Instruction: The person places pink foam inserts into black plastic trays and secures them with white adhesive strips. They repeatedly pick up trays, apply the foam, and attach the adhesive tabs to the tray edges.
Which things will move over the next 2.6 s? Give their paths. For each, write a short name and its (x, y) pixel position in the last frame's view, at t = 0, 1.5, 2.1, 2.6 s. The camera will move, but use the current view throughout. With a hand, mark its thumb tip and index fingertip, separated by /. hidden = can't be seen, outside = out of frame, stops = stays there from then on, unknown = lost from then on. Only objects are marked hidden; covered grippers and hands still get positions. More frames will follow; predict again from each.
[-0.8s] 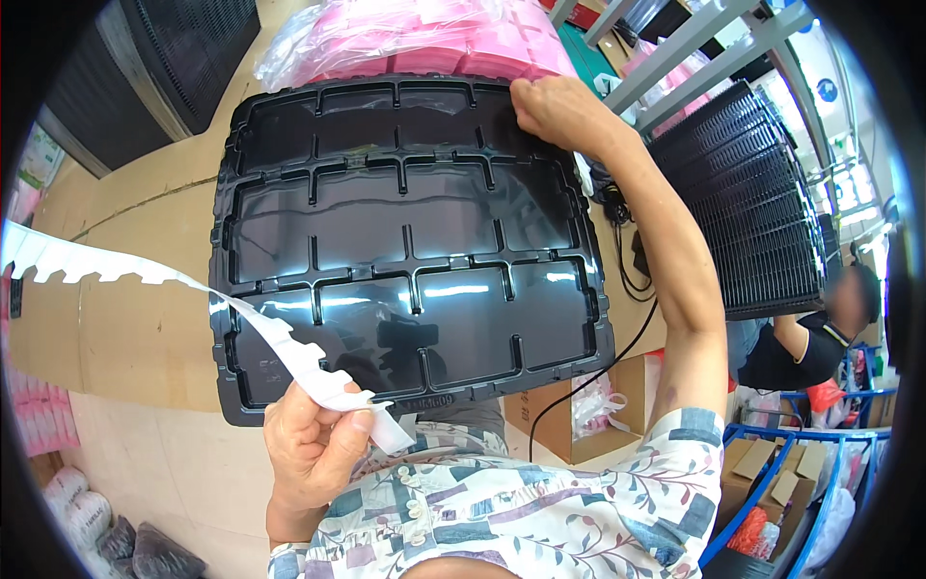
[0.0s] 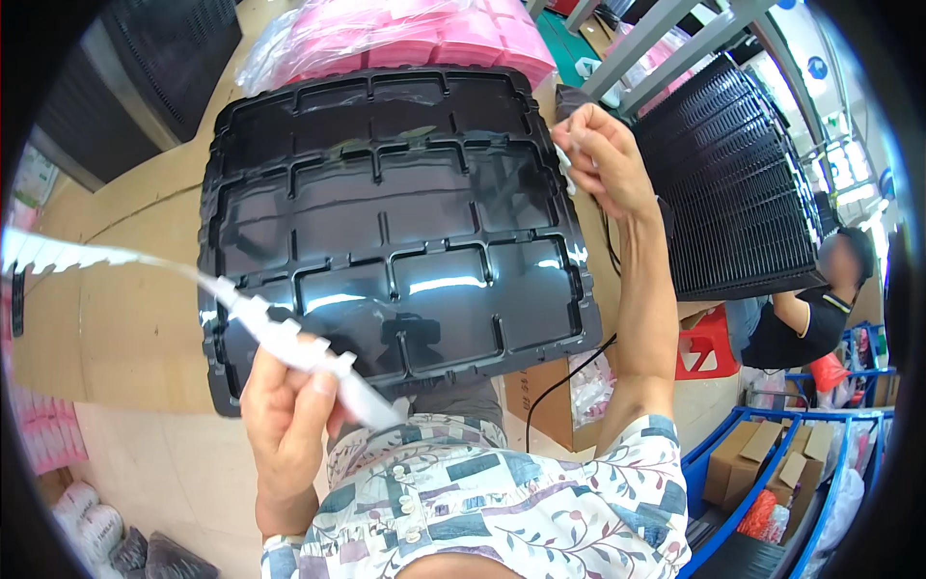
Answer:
long white notched adhesive strip: (200, 279) (250, 374) (246, 320) (275, 344)
small white adhesive tab: hidden (559, 302) (581, 321) hidden
left hand: (321, 370)/(317, 341) (386, 416)/(406, 415) (398, 399)/(402, 392) (493, 477)/(466, 425)
right hand: (575, 127)/(576, 133) (576, 291)/(586, 286) (589, 318)/(596, 311) (491, 425)/(480, 427)

